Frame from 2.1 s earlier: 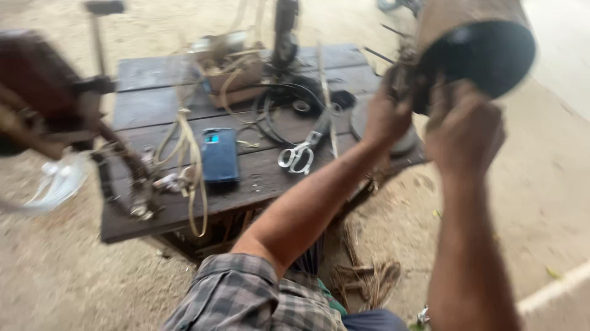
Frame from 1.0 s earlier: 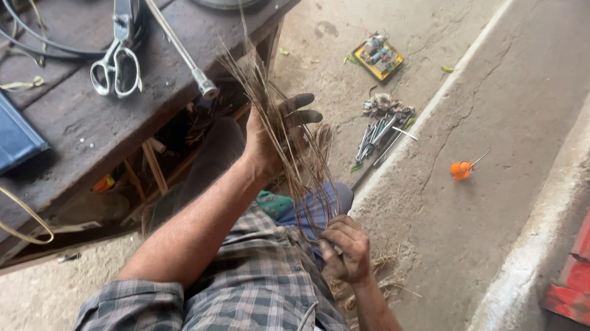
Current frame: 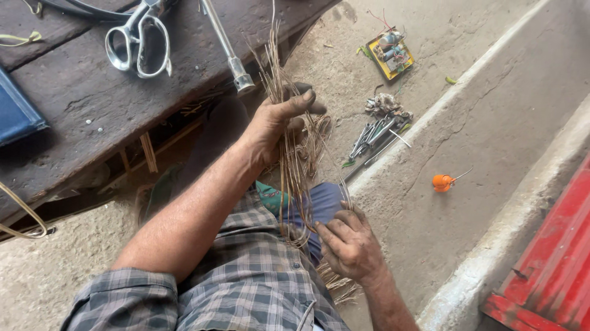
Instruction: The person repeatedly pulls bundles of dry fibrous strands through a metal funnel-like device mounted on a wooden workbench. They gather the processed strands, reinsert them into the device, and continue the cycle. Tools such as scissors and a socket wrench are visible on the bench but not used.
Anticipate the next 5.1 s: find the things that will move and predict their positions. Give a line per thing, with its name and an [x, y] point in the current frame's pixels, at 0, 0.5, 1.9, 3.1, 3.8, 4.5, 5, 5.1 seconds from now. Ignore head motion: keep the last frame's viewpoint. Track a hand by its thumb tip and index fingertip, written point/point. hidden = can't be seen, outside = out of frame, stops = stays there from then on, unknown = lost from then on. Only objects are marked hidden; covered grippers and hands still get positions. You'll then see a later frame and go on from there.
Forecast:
bundle of brown wire-like strands: [290, 143] [274, 128] [345, 163] [331, 155] [313, 158] [335, 156] [318, 134] [313, 126]
left hand: [306, 90]/[309, 94] [251, 39]/[272, 53] [340, 105]/[385, 82] [352, 133]/[366, 118] [332, 120]/[336, 123] [368, 143]/[371, 135] [339, 77]/[346, 92] [332, 69]/[339, 87]
right hand: [322, 237]/[317, 224] [389, 133]/[440, 84] [348, 253]/[353, 244] [342, 224]/[339, 209] [370, 229]/[361, 214] [364, 211]/[358, 199] [322, 209]/[319, 198] [325, 223]/[320, 213]

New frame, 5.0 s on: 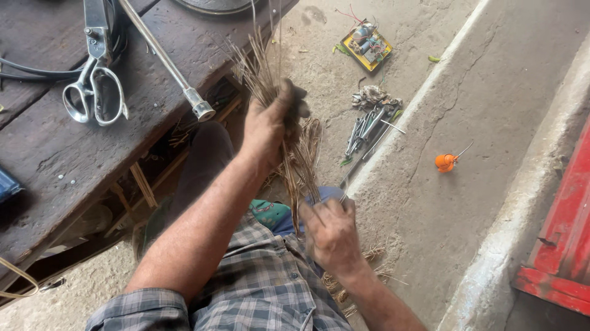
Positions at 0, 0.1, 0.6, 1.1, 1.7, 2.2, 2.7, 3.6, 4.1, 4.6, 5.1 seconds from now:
bundle of brown wire-like strands: [284, 143] [277, 136] [257, 133] [204, 114] [209, 137] [228, 135] [281, 170] [221, 133] [191, 127] [229, 156] [265, 169]
left hand: [287, 84]/[301, 97] [277, 79]/[293, 93] [235, 69]/[263, 81] [164, 58]/[200, 64] [168, 72]/[204, 79] [189, 89]/[251, 68] [281, 128]/[309, 72] [217, 87]/[232, 85] [181, 75]/[198, 73] [202, 82]/[219, 85] [235, 141]/[284, 66]
right hand: [306, 214]/[302, 204] [311, 228]/[306, 219] [318, 215]/[310, 197] outside outside [261, 174]/[272, 161] [306, 263]/[312, 250] [212, 20]/outside outside outside [295, 218]/[305, 205]

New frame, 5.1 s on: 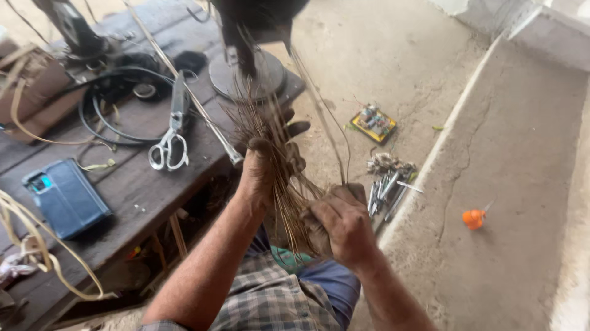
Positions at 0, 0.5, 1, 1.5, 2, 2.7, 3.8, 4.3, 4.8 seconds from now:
bundle of brown wire-like strands: [277, 179] [292, 181] [256, 171] [222, 164] [236, 176] [278, 175] [295, 164] [294, 176] [328, 195]
left hand: [255, 147]/[290, 117] [290, 136]/[302, 131] [237, 131]/[248, 136] [208, 130]/[220, 132] [233, 143]/[245, 137] [268, 144]/[291, 112] [303, 144]/[311, 143] [308, 159]/[322, 167] [334, 178]/[358, 199]
right hand: [300, 215]/[308, 209] [311, 279]/[321, 275] [282, 250]/[284, 237] [239, 34]/outside [268, 53]/[269, 54] [313, 272]/[306, 257] [302, 221]/[343, 177] [317, 222]/[323, 222] [329, 282]/[319, 276]

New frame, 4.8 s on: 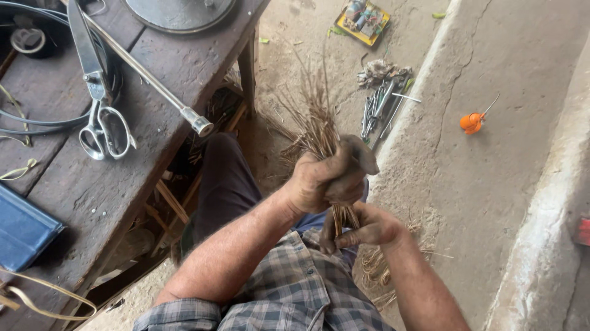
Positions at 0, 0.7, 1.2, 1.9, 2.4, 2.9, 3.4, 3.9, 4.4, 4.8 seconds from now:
bundle of brown wire-like strands: [327, 156] [326, 155] [322, 146] [316, 162] [345, 213] [337, 202] [334, 147] [438, 252] [422, 244] hidden
left hand: [336, 146]/[368, 166] [328, 95]/[347, 104] [294, 72]/[289, 44] [296, 101]/[298, 104] [345, 209]/[336, 208] [341, 208]/[329, 193] [338, 186]/[331, 185] [273, 182]/[280, 162] [192, 121]/[177, 108] outside
right hand: [339, 246]/[327, 238] [328, 204]/[323, 205] [337, 218]/[335, 216] [345, 225]/[350, 227] [345, 221]/[350, 218] [355, 217]/[358, 213] [336, 217]/[343, 210] [403, 264]/[413, 274] [399, 233]/[415, 239] [353, 108]/[370, 86]

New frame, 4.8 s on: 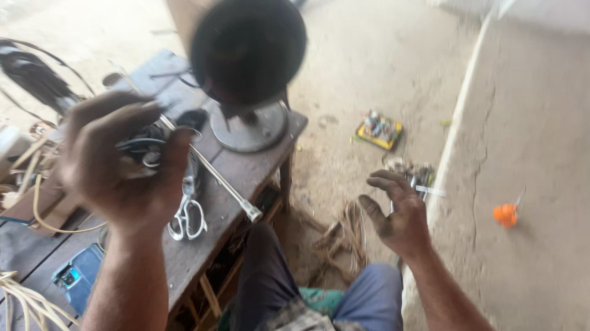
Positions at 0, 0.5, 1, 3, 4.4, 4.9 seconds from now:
left hand: [190, 123]/[159, 110] [243, 30]/outside [237, 27]/outside outside outside outside
right hand: [362, 200]/[373, 184] [275, 128]/[277, 112] [236, 110]/[241, 87] [241, 46]/[236, 42] [239, 100]/[230, 80] [261, 72]/[252, 54]

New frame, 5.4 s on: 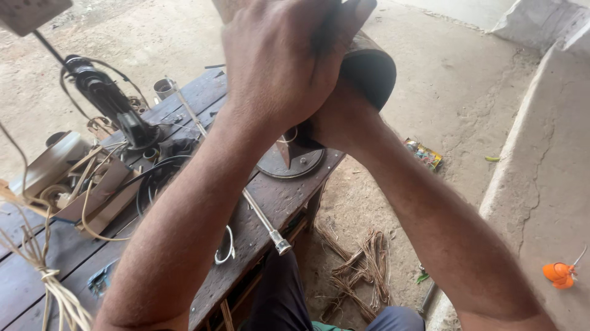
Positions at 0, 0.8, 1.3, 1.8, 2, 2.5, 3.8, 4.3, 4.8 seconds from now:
left hand: [348, 13]/[342, 2] [344, 12]/outside outside/[327, 4] [334, 5]/[331, 5] [339, 10]/[337, 6] [324, 14]/[337, 1] unknown
right hand: [291, 114]/[296, 101] [298, 118]/[298, 93] [297, 94]/[306, 67] [304, 86]/[311, 66] [310, 84]/[316, 67] [318, 78]/[318, 73] [279, 88]/[289, 66] [303, 113]/[302, 106] outside

